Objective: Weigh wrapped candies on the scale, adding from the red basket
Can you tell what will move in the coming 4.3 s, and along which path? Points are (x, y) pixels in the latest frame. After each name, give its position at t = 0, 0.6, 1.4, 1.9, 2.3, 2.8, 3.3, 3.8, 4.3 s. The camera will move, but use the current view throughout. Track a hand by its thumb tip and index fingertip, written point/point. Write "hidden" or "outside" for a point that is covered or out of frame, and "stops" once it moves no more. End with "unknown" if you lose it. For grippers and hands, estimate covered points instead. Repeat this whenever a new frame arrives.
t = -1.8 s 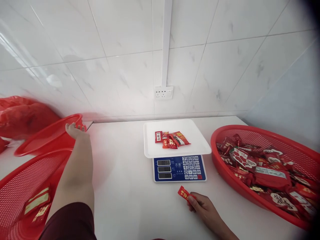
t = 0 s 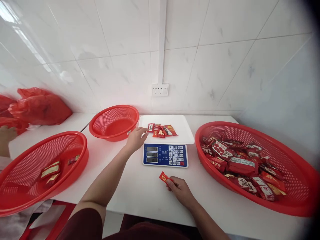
small red candy with white label: (151, 127) (151, 127) (133, 119) stops
small red and gold candy: (156, 133) (156, 133) (156, 133) (156, 133) (154, 132) (134, 132) (113, 132) stops
small red and gold candy: (158, 127) (158, 127) (158, 127) (158, 127) (158, 127) (158, 127) (149, 122) hidden hidden
dark red packet with gold print: (162, 133) (162, 133) (162, 133) (162, 133) (162, 133) (162, 133) (162, 133) (160, 132) (141, 122)
left hand: (147, 133)/(149, 131) (153, 128)/(155, 127) (143, 124)/(143, 123) (156, 136)/(158, 131) (156, 137)/(158, 133) (138, 118)/(138, 113) (146, 122)/(148, 121) (163, 133)/(160, 128) (140, 121)/(137, 116)

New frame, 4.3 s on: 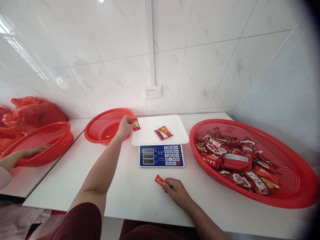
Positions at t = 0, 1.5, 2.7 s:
small orange-red candy with gold lettering: (159, 180) (159, 180) (161, 132)
dark red packet with gold print: (135, 125) (107, 127) (107, 127)
red packet with white and gold picture: (163, 133) (131, 112) (117, 129)
left hand: (135, 123)/(132, 119) (127, 116)/(130, 114) (159, 181)/(163, 183)
right hand: (162, 182)/(164, 192) (161, 182)/(165, 192) (210, 156)/(206, 155)

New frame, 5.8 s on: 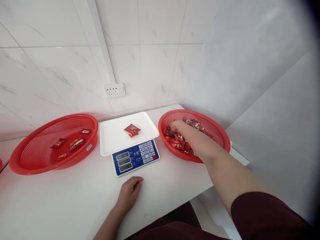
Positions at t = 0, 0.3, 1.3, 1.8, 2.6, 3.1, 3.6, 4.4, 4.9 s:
yellow and red snack packet: hidden hidden hidden (180, 127) (155, 126) (118, 134) stops
red packet with white rectangular label: hidden hidden hidden hidden hidden (205, 128) (163, 179) (131, 137) (122, 141)
red packet with round white label: hidden hidden hidden hidden hidden (190, 134) (152, 185) (137, 191) (138, 190)
left hand: (141, 181)/(144, 180) (141, 181)/(145, 181) (141, 181)/(146, 181) (171, 148)/(169, 141) (157, 128)/(149, 121) (131, 146)/(128, 136) (157, 185)/(159, 173) (137, 184)/(143, 179) (138, 184)/(143, 180)

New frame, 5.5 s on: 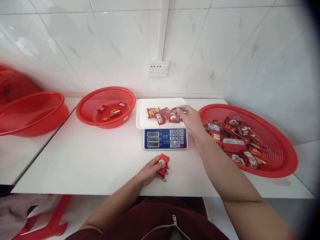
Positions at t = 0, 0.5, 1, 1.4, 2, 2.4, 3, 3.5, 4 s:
maroon candy with white print: (175, 113) (163, 107) stops
red packet with round white label: (163, 166) (163, 166) (172, 164) (176, 170) (191, 164) (191, 168) (191, 168) (188, 167) (188, 166)
left hand: (166, 160)/(169, 160) (166, 160)/(168, 161) (175, 167)/(174, 154) (181, 179)/(180, 162) (179, 135)/(180, 129) (168, 116)/(169, 108) (158, 117)/(158, 106) (154, 116)/(150, 106) (158, 116)/(154, 111)
right hand: (176, 108)/(176, 110) (170, 113)/(173, 105) (173, 168)/(170, 160) (181, 167)/(179, 167) (189, 154)/(186, 157) (190, 157)/(186, 160) (190, 157)/(187, 160) (188, 157)/(183, 159) (190, 157)/(185, 158)

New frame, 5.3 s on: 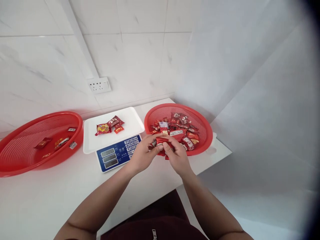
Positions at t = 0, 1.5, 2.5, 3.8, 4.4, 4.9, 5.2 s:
red packet with round white label: (165, 143) (176, 149) stops
left hand: (163, 145)/(164, 135) (103, 135)/(93, 120) (92, 154)/(84, 142) (106, 123)/(109, 119) (106, 122)/(105, 122) (115, 123)/(117, 127) (104, 124)/(108, 125)
right hand: (164, 143)/(159, 139) (179, 142)/(178, 139) (179, 141)/(179, 133) (177, 141)/(176, 138) stops

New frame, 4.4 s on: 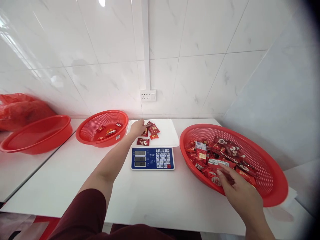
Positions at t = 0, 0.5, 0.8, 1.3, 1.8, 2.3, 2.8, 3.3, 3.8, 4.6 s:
red perforated basket: (37, 135) (37, 135) (37, 135) (37, 135) (37, 135) (89, 139) stops
yellow and red snack packet: (145, 132) (145, 132) (145, 132) (145, 132) (145, 132) (145, 132) (145, 132) (133, 128) (106, 141) (106, 141)
dark red packet with cream picture: (143, 141) (143, 141) (143, 141) (143, 141) (143, 141) (143, 141) (143, 141) (143, 141) (144, 142) (111, 140)
left hand: (145, 125)/(145, 125) (153, 128)/(153, 132) (145, 126)/(147, 128) (135, 155)/(138, 153) (123, 151)/(122, 143) (112, 150)/(112, 146) (142, 137)/(145, 131) (134, 134)/(135, 125) (140, 141)/(143, 136) (149, 138)/(150, 127)
right hand: (218, 171)/(217, 167) (219, 171)/(218, 166) (219, 172)/(218, 166) (227, 172)/(222, 161) (196, 186)/(193, 179) (162, 189)/(157, 187) stops

